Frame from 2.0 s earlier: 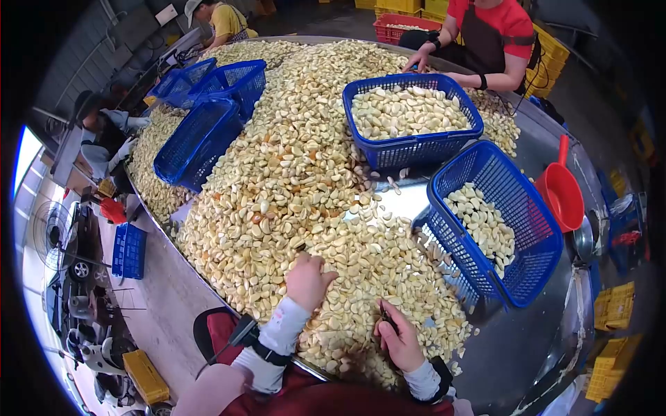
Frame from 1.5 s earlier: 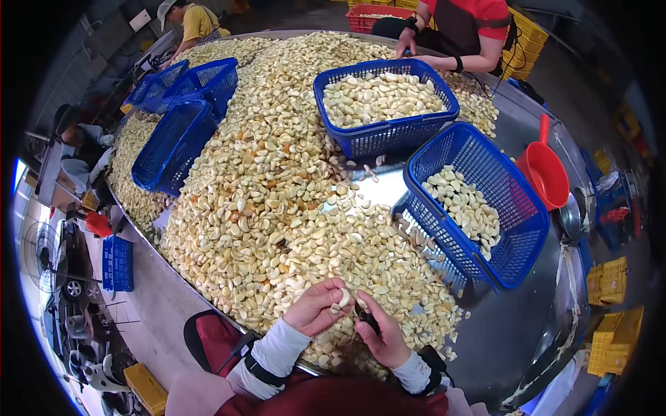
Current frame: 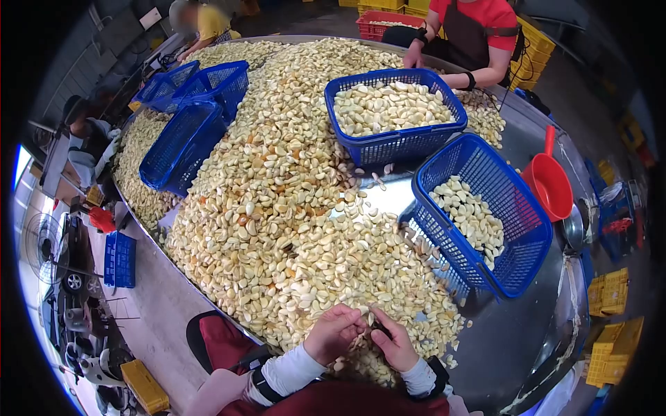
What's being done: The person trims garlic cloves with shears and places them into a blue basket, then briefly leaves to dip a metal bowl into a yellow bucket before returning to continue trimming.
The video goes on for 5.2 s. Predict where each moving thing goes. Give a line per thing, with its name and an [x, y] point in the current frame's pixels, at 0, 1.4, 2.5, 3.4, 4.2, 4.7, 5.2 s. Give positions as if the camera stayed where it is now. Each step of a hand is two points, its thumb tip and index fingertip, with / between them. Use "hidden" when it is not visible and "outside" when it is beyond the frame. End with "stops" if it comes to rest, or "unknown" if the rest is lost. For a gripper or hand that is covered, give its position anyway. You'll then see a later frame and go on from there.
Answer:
black trimming shears: [379, 326] [364, 324] [380, 332] [405, 328] [437, 321] [447, 324] [430, 312]
garlic clove: [362, 311] [345, 312] [361, 313] [379, 311] hidden hidden hidden
left hand: [354, 312]/[354, 315] [348, 323]/[347, 308] [351, 319]/[344, 306] [386, 319]/[383, 310] [396, 263]/[391, 239] [407, 262]/[406, 259] [411, 261]/[414, 258]
right hand: [370, 333]/[372, 308] [361, 332]/[366, 298] [389, 327]/[364, 308] [398, 335]/[391, 310] [432, 325]/[440, 300] [439, 330]/[453, 302] [424, 316]/[430, 295]

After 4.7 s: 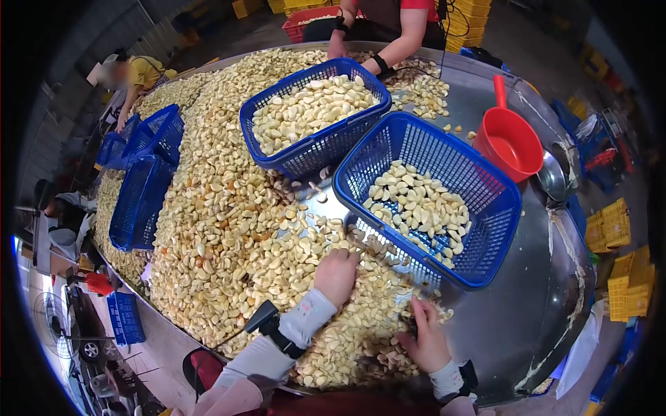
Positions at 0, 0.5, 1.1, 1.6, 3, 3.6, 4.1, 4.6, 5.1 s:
black trimming shears: [412, 326] [391, 315] [388, 316] [388, 339] [401, 321] [406, 317] [387, 317] [400, 329] [395, 336]
garlic clove: hidden hidden hidden hidden hidden [385, 272] [381, 303] [384, 305] [371, 317]
left hand: [356, 268]/[354, 265] [361, 266]/[363, 262] [359, 282]/[362, 278] [356, 304]/[358, 293] [389, 256]/[384, 255] [381, 275]/[387, 272] [374, 309]/[376, 299] [374, 309]/[377, 301] [366, 310]/[369, 306]
right hand: [406, 333]/[413, 301] [384, 322]/[389, 297] [383, 323]/[386, 297] [386, 321]/[378, 302] [394, 323]/[392, 305] [400, 319]/[397, 301] [384, 326]/[393, 295] [392, 336]/[399, 307] [401, 331]/[383, 310]

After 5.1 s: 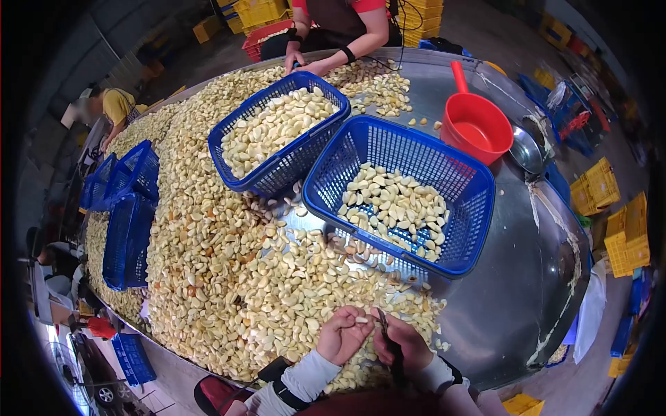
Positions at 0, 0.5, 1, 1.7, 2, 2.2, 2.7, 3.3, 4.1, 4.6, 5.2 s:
black trimming shears: [387, 335] [385, 324] [376, 324] [372, 324] [365, 332] [382, 340] [398, 330] [380, 327] [388, 340] [393, 330] [398, 321]
garlic clove: hidden [346, 280] [364, 324] [356, 302] [356, 316] [361, 317] hidden hidden hidden hidden hidden
garlic clove: hidden hidden hidden hidden hidden hidden hidden [367, 313] [344, 316] hidden hidden
left hand: [355, 314]/[357, 309] [350, 284]/[349, 281] [351, 323]/[360, 325] [351, 306]/[351, 301] [353, 327]/[349, 315] [356, 325]/[351, 317] [338, 262]/[337, 260] [365, 318]/[363, 307] [344, 310]/[351, 304] [365, 308]/[366, 303] [395, 307]/[397, 294]
right hand: [392, 329]/[372, 312] [381, 332]/[379, 305] [371, 336]/[369, 309] [369, 333]/[372, 299] [363, 341]/[364, 305] [376, 332]/[365, 307] [401, 321]/[388, 306] [374, 337]/[373, 304] [387, 341]/[380, 324] [387, 340]/[385, 313] [394, 327]/[391, 307]

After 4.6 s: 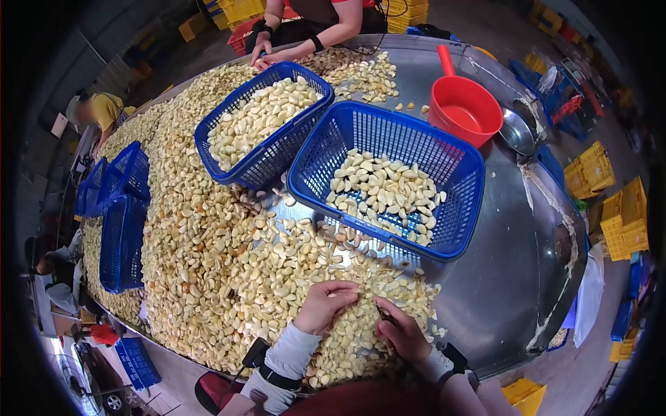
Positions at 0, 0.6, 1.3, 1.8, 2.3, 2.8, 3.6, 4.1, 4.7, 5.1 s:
black trimming shears: [386, 317] [391, 307] [407, 307] [397, 310] [415, 318] [391, 321] [381, 328] [384, 338] [401, 325] [410, 329]
garlic clove: hidden hidden [382, 272] [382, 305] hidden hidden hidden hidden hidden hidden
garlic clove: hidden hidden hidden hidden hidden [362, 308] [364, 312] [369, 313] [395, 266] hidden
left hand: [356, 295]/[358, 291] [386, 293]/[387, 280] [375, 270]/[376, 270] [373, 294]/[379, 304] [384, 314]/[390, 306] [355, 310]/[363, 302] [355, 317]/[359, 305] [357, 316]/[358, 311] [379, 271]/[383, 258] [377, 350]/[374, 347]
right hand: [380, 328]/[377, 300] [387, 314]/[384, 293] [397, 313]/[397, 290] [393, 315]/[388, 290] [413, 309]/[410, 289] [390, 324]/[384, 301] [376, 338]/[374, 308] [382, 328]/[369, 307] [402, 313]/[388, 300] [410, 316]/[400, 303]

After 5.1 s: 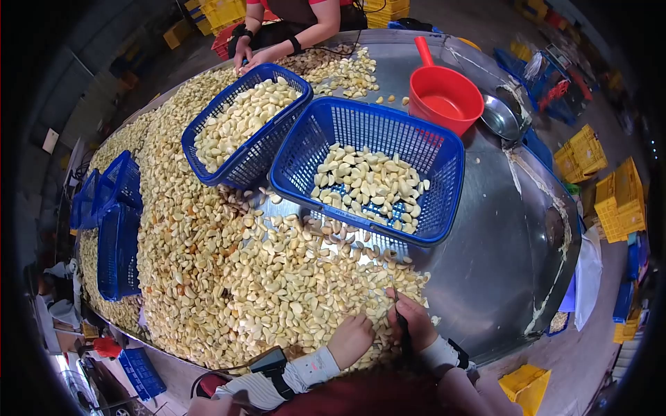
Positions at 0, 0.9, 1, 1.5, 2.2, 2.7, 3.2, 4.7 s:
black trimming shears: [401, 317] [372, 313] [372, 311] [395, 312] [408, 279] [399, 293] [392, 316] hidden
garlic clove: hidden hidden hidden hidden [407, 149] [384, 278] hidden hidden
left hand: [370, 340]/[366, 338] [353, 300]/[357, 289] [355, 303]/[356, 290] [364, 167]/[373, 157] [403, 147]/[403, 147] [375, 290]/[373, 272] [383, 214]/[385, 199] [327, 293]/[325, 290]
right hand: [399, 304]/[389, 292] [367, 325]/[370, 289] [367, 321]/[371, 286] [387, 300]/[385, 276] [397, 291]/[392, 271] [387, 311]/[394, 265] [387, 304]/[374, 287] [359, 355]/[343, 330]

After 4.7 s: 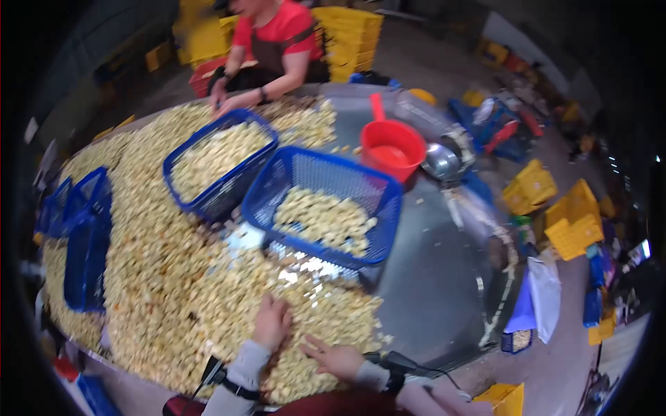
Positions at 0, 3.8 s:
left hand: [288, 312]/[287, 310] [422, 379]/[420, 366]
right hand: [321, 371]/[304, 347] [448, 313]/[444, 294]

